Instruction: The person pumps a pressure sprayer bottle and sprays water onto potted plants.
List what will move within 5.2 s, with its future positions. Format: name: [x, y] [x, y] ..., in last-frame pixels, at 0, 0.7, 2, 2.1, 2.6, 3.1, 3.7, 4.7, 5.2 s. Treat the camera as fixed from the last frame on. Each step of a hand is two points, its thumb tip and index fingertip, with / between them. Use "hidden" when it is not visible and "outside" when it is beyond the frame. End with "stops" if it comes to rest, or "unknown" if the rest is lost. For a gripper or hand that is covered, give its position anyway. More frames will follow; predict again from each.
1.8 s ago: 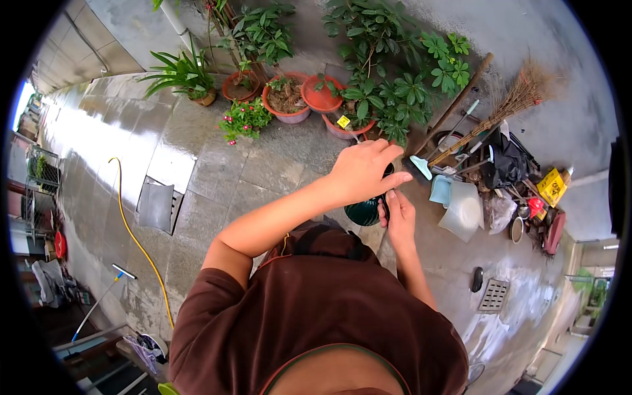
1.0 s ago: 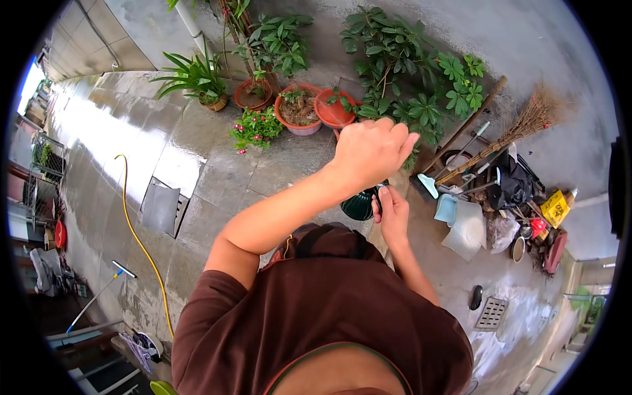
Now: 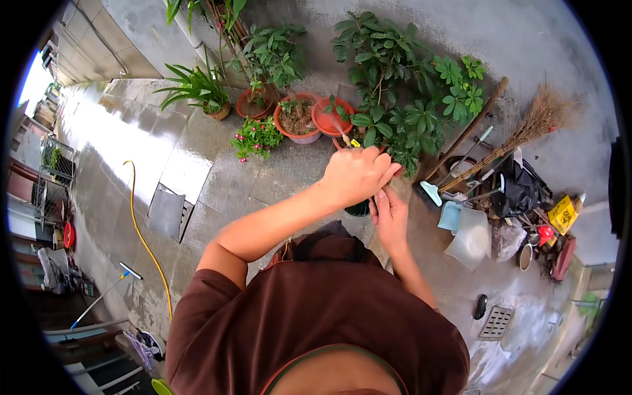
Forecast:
dark green pressure sprayer bottle: [359, 206] [360, 205] [361, 210] [361, 208] [361, 210] [356, 206] [345, 207] [353, 193] [355, 188]
left hand: [395, 167]/[376, 168] [399, 161]/[380, 163] [398, 174]/[379, 175] [411, 160]/[387, 163] [394, 173]/[376, 174] [396, 159]/[377, 165] [387, 145]/[365, 153] [328, 183]/[330, 180] [336, 188]/[338, 173]
right hand: [377, 191]/[374, 206] [378, 189]/[375, 205] [381, 194]/[377, 209] [380, 193]/[378, 208] [380, 195]/[374, 207] [374, 191]/[371, 205] [364, 193]/[364, 206] [373, 192]/[367, 205] [380, 188]/[372, 199]

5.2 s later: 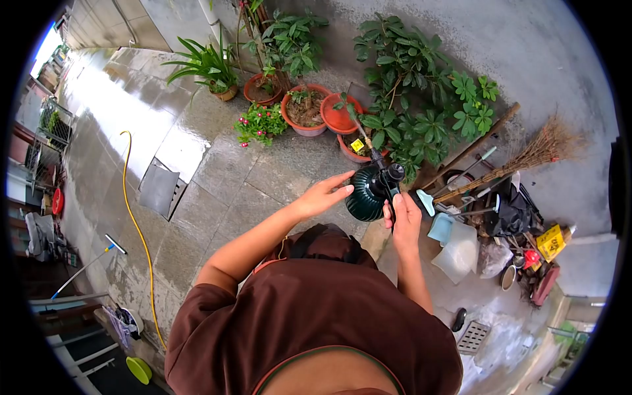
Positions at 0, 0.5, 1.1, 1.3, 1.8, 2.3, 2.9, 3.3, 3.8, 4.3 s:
dark green pressure sprayer bottle: [370, 191] [367, 201] [369, 191] [372, 190] [366, 194] [363, 182] [357, 187] [361, 181] [358, 190] [370, 112]
left hand: [351, 189]/[352, 173] [350, 200]/[351, 185] [352, 192]/[352, 172] [356, 192]/[356, 171] [350, 193]/[351, 177] [348, 190]/[349, 165] [341, 192]/[346, 171] [343, 191]/[350, 169] [336, 199]/[346, 179] [323, 172]/[321, 131]
right hand: [397, 195]/[386, 204] [392, 195]/[382, 208] [398, 194]/[386, 205] [402, 193]/[389, 204] [391, 191]/[380, 204] [391, 186]/[377, 198] [384, 188]/[372, 199] [391, 186]/[377, 198] [385, 191]/[374, 204] [436, 140]/[405, 146]

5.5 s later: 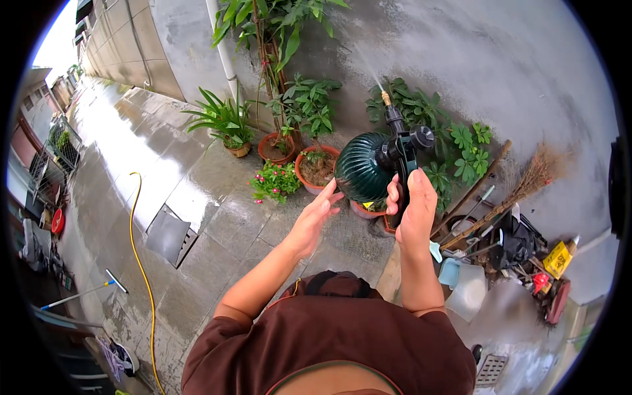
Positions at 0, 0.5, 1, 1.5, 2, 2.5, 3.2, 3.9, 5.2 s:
dark green pressure sprayer bottle: [375, 165] [394, 238] [406, 271] [439, 283] [443, 289] [451, 296] [454, 288] stops
left hand: [327, 201]/[336, 184] [355, 243]/[362, 242] [452, 255]/[455, 229] [483, 255]/[476, 252] [476, 270]/[467, 266] [475, 276]/[468, 273] [477, 271]/[470, 269] [478, 267]/[470, 265] [504, 262]/[494, 260]
right hand: [414, 170]/[395, 182] [423, 234]/[408, 241] [432, 267]/[420, 277] [448, 279]/[439, 290] [451, 284]/[445, 293] [457, 288]/[451, 297] [459, 283]/[454, 292] stops

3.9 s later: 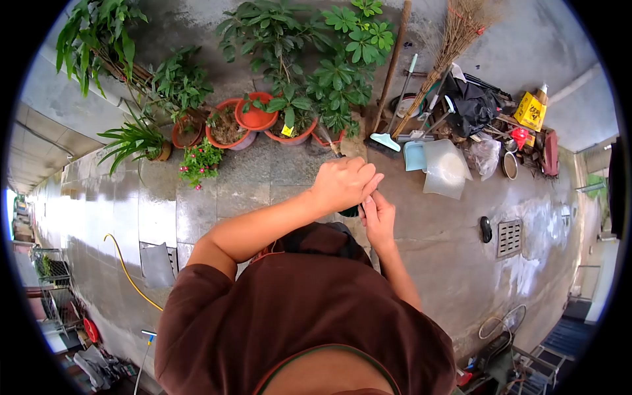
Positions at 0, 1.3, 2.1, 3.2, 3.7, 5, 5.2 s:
dark green pressure sprayer bottle: [352, 209] [345, 213] [347, 209] [366, 207] [381, 200] [389, 198] [388, 212]
left hand: [379, 174]/[362, 176] [397, 165]/[371, 171] [396, 164]/[372, 167] [362, 192]/[360, 170] [364, 204]/[374, 182] [358, 200]/[367, 185] [356, 205]/[366, 192]
right hand: [366, 194]/[364, 207] [364, 198]/[364, 211] [366, 196]/[365, 209] [387, 201]/[379, 215] [400, 199]/[391, 212] [412, 199]/[399, 210] [400, 208]/[390, 223]

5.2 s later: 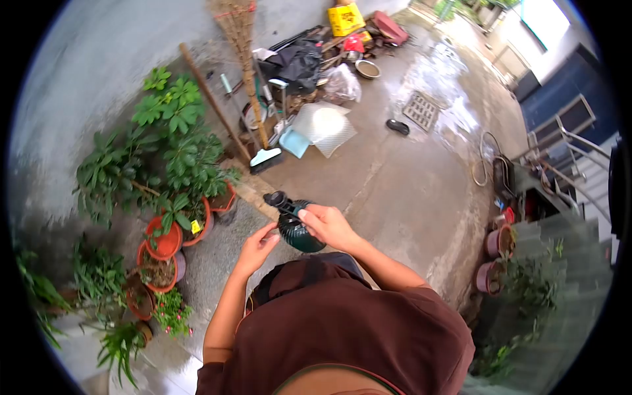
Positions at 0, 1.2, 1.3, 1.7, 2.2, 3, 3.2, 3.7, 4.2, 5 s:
dark green pressure sprayer bottle: [298, 223] [368, 269] [395, 272] [473, 302] [507, 330] [525, 326] [528, 325] [526, 333] [524, 342] [525, 329]
left hand: [278, 239]/[275, 222] [329, 255]/[329, 250] [362, 259]/[362, 253] [453, 293]/[458, 286] [484, 324]/[486, 320] [516, 320]/[521, 317] [521, 320]/[525, 316] [535, 334]/[542, 330] [532, 345]/[540, 342] [519, 320]/[515, 318]
right hand: [301, 213]/[309, 227] [373, 260]/[370, 271] [401, 264]/[394, 275] [480, 303]/[472, 306] [508, 342]/[504, 337] unknown

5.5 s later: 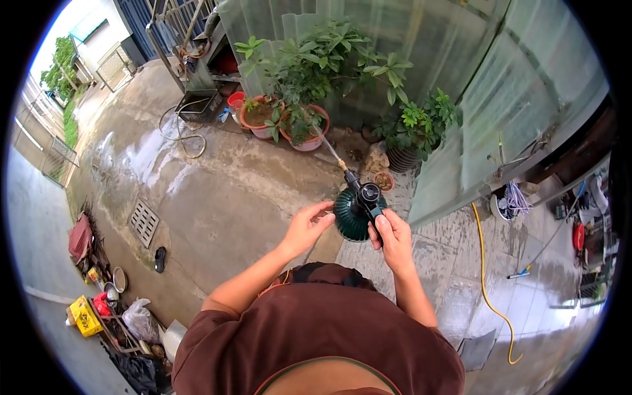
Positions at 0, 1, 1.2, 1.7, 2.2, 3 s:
dark green pressure sprayer bottle: [358, 209] [358, 222] [362, 220] [378, 212] [384, 220] [395, 222]
left hand: [333, 218]/[332, 202] [340, 226]/[339, 212] [345, 226]/[342, 210] [359, 220]/[358, 196] [363, 227]/[364, 204] [374, 232]/[380, 208]
right hand: [379, 215]/[372, 226] [383, 216]/[373, 229] [387, 215]/[375, 228] [406, 217]/[391, 226] [409, 222]/[395, 232] [423, 226]/[407, 233]

